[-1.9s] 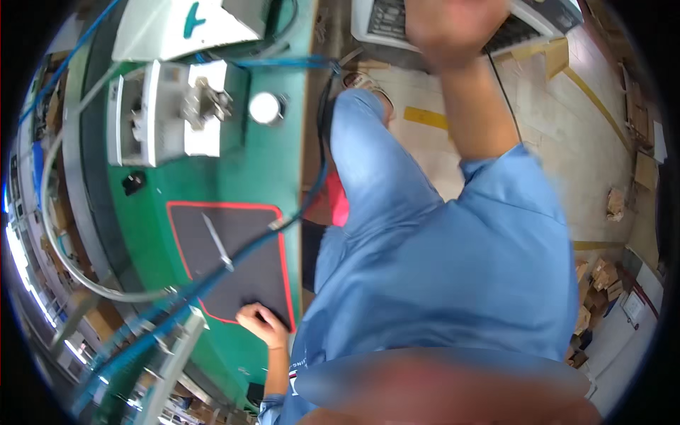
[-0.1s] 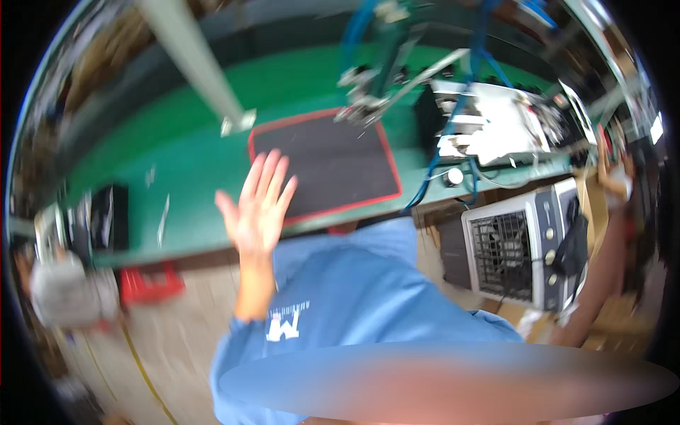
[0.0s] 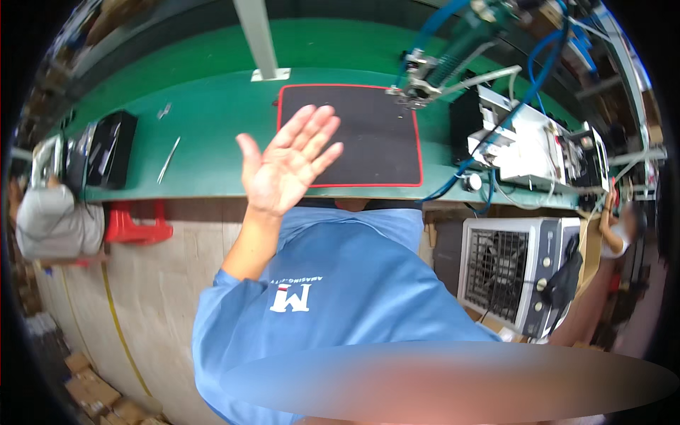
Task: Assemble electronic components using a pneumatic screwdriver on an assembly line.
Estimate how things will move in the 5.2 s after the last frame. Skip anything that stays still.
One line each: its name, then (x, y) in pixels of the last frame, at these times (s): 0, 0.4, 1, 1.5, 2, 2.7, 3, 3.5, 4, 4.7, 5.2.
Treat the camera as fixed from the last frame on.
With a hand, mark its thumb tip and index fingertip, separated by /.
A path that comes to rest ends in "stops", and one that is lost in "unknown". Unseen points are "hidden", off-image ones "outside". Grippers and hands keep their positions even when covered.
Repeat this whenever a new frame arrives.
green pneumatic screwdriver: (459, 51) (459, 51) (459, 51) (459, 51) (465, 58) (463, 92) (451, 97) (450, 103) (453, 107) (460, 91) (466, 80)
small black plastic housing: hidden (406, 56) (413, 65) (377, 62) (346, 93) (377, 138) (378, 145) (379, 141) stops
left hand: (259, 116)/(336, 100) (346, 96)/(356, 87) (416, 97)/(409, 60) (386, 76)/(378, 52) (352, 115)/(345, 82) (378, 166)/(382, 128) (376, 172)/(383, 135) (380, 171)/(383, 134) stops
right hand: (562, 308)/(556, 308) (495, 318)/(491, 317) (449, 274)/(448, 273) (443, 152)/(495, 122) (473, 63)/(450, 43) (513, 100)/(439, 66) (491, 112)/(427, 79) (487, 117)/(441, 82) (473, 122)/(443, 78) (506, 92)/(449, 51) (540, 81)/(459, 30)

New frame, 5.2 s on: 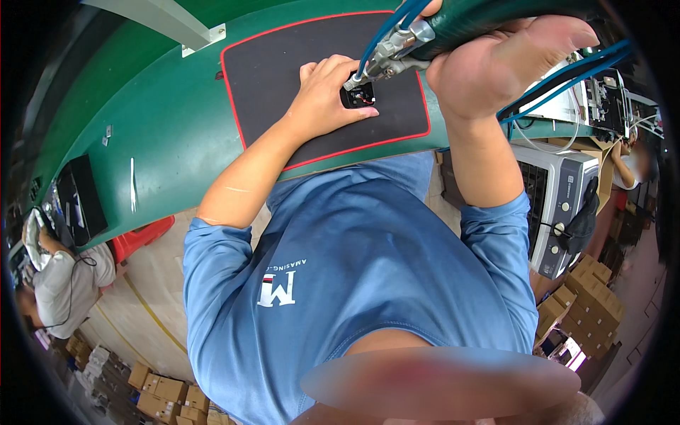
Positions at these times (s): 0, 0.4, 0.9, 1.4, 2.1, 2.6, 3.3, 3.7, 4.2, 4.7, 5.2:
green pneumatic screwdriver: (489, 15) (445, 21) (434, 24) (568, 52) (531, 73) (528, 74) (483, 53) (514, 57) (507, 38) (446, 44) (442, 39)
small black plastic housing: (358, 92) (360, 94) (358, 94) (356, 81) outside outside stops
small black plastic housing: hidden hidden hidden outside outside outside (228, 144) (249, 130) (357, 100) (350, 110) (349, 108)
left hand: (370, 115)/(363, 67) (373, 116)/(365, 67) (371, 118)/(364, 70) (361, 104)/(358, 56) (259, 3)/outside outside (265, 140)/(223, 109) (287, 139)/(246, 101) (361, 120)/(350, 71) (369, 123)/(355, 75) (367, 122)/(353, 76)
right hand: (627, 73)/outside (550, 57)/outside (509, 58)/outside (641, 133)/outside (547, 121)/(474, 41) (537, 119)/(476, 45) (507, 88)/(441, 28) (530, 93)/(472, 33) (562, 71)/outside (514, 71)/outside (485, 66)/(395, 7)

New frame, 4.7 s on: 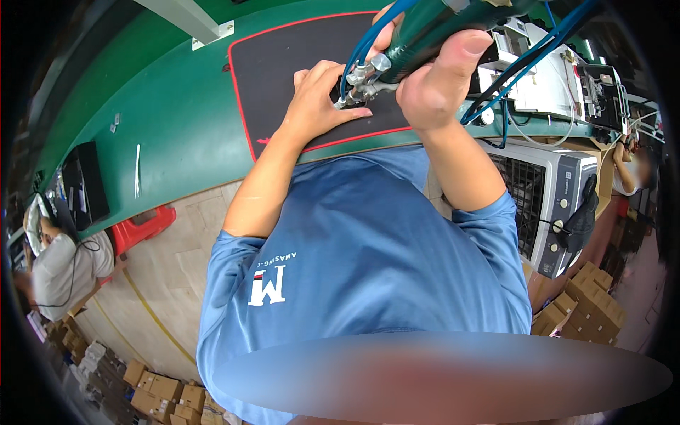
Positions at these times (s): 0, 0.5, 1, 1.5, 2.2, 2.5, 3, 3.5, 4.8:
green pneumatic screwdriver: (430, 30) (429, 28) (440, 15) (405, 18) (508, 33) (512, 64) (512, 68) (468, 11) (408, 16)
small black plastic housing: (346, 96) (345, 93) (349, 95) (347, 94) outside outside outside stops
small black plastic housing: outside outside outside outside outside outside outside (330, 76) (328, 89)
left hand: (367, 117)/(355, 71) (366, 116)/(352, 73) (366, 118)/(354, 68) (367, 120)/(357, 66) (310, 6)/outside (309, 1)/outside (384, 2)/outside (340, 97)/(339, 62) (347, 107)/(340, 80)
right hand: (489, 44)/outside (466, 48)/(387, 3) (529, 36)/outside (410, 35)/(374, 16) (539, 81)/(464, 7) (513, 96)/(460, 38) (518, 99)/(469, 39) (484, 45)/outside (463, 32)/outside

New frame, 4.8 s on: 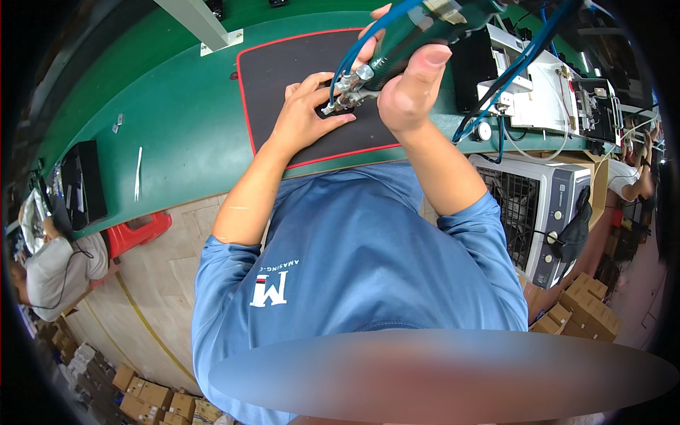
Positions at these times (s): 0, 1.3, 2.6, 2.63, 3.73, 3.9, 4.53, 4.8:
green pneumatic screwdriver: (416, 37) (388, 26) (491, 87) (490, 87) (440, 39) (441, 39) (430, 37) (433, 39)
small black plastic housing: (334, 104) (336, 106) outside stops
small black plastic housing: hidden hidden outside outside (341, 108) stops
left hand: (349, 122)/(344, 95) (351, 125)/(344, 80) (375, 7)/outside (379, 7)/outside (356, 129)/(343, 85) stops
right hand: (468, 54)/(387, 10) (412, 58)/(348, 18) (495, 116)/(448, 71) (494, 118)/(448, 71) (456, 65)/(385, 38) (460, 66)/(385, 36) (474, 58)/(389, 20) (479, 57)/(390, 16)

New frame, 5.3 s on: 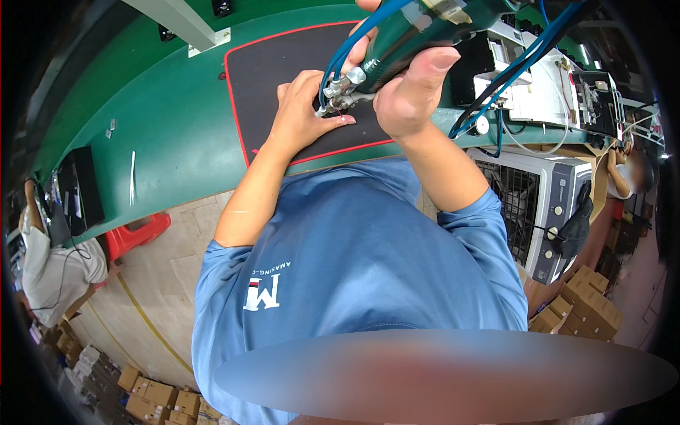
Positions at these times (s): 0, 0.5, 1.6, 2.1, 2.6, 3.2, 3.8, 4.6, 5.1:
green pneumatic screwdriver: (414, 34) (459, 28) (427, 13) (394, 24) (399, 28) (536, 12) (502, 53) (509, 63) (466, 17)
small black plastic housing: (330, 103) (329, 101) (331, 106) (332, 107) (331, 107) (326, 93) outside outside outside
small black plastic housing: outside outside outside outside outside outside outside outside (325, 89)
left hand: (352, 124)/(335, 80) (350, 123)/(333, 77) (352, 125)/(337, 77) (356, 127)/(340, 77) (356, 127)/(341, 78) (342, 123)/(329, 69) (332, 5)/outside (375, 9)/outside (341, 115)/(324, 60)
right hand: (424, 55)/(360, 32) (540, 64)/outside (552, 51)/outside (436, 37)/outside (418, 52)/(352, 4) unknown

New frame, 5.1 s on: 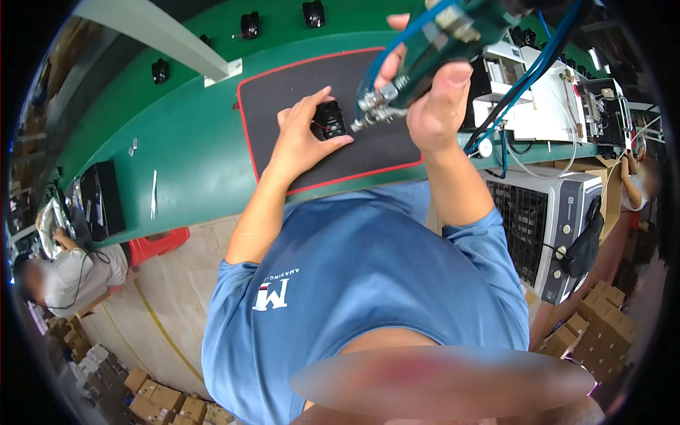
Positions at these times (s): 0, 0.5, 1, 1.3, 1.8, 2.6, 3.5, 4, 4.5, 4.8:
green pneumatic screwdriver: (446, 48) (404, 70) (428, 60) (437, 52) (409, 70) (438, 57) (375, 61) (487, 81) (490, 108) (483, 97)
small black plastic housing: (329, 120) (333, 141) (335, 140) (334, 141) (335, 140) (336, 139) (339, 137) (341, 36) (350, 8) (350, 8)
left hand: (347, 143)/(328, 91) (361, 152)/(349, 114) (362, 151)/(348, 110) (360, 155)/(348, 109) (361, 154)/(349, 110) (360, 152)/(348, 107) (361, 152)/(349, 107) (352, 59)/(339, 19) (342, 46)/(340, 29) (323, 130)/(321, 123)
right hand: (464, 77)/(395, 21) (438, 88)/(366, 41) (488, 89)/(401, 23) (542, 79)/outside (440, 96)/(371, 37) (519, 107)/outside (427, 73)/(372, 24) (510, 131)/(428, 62) (507, 156)/(436, 87) (502, 147)/(425, 75)

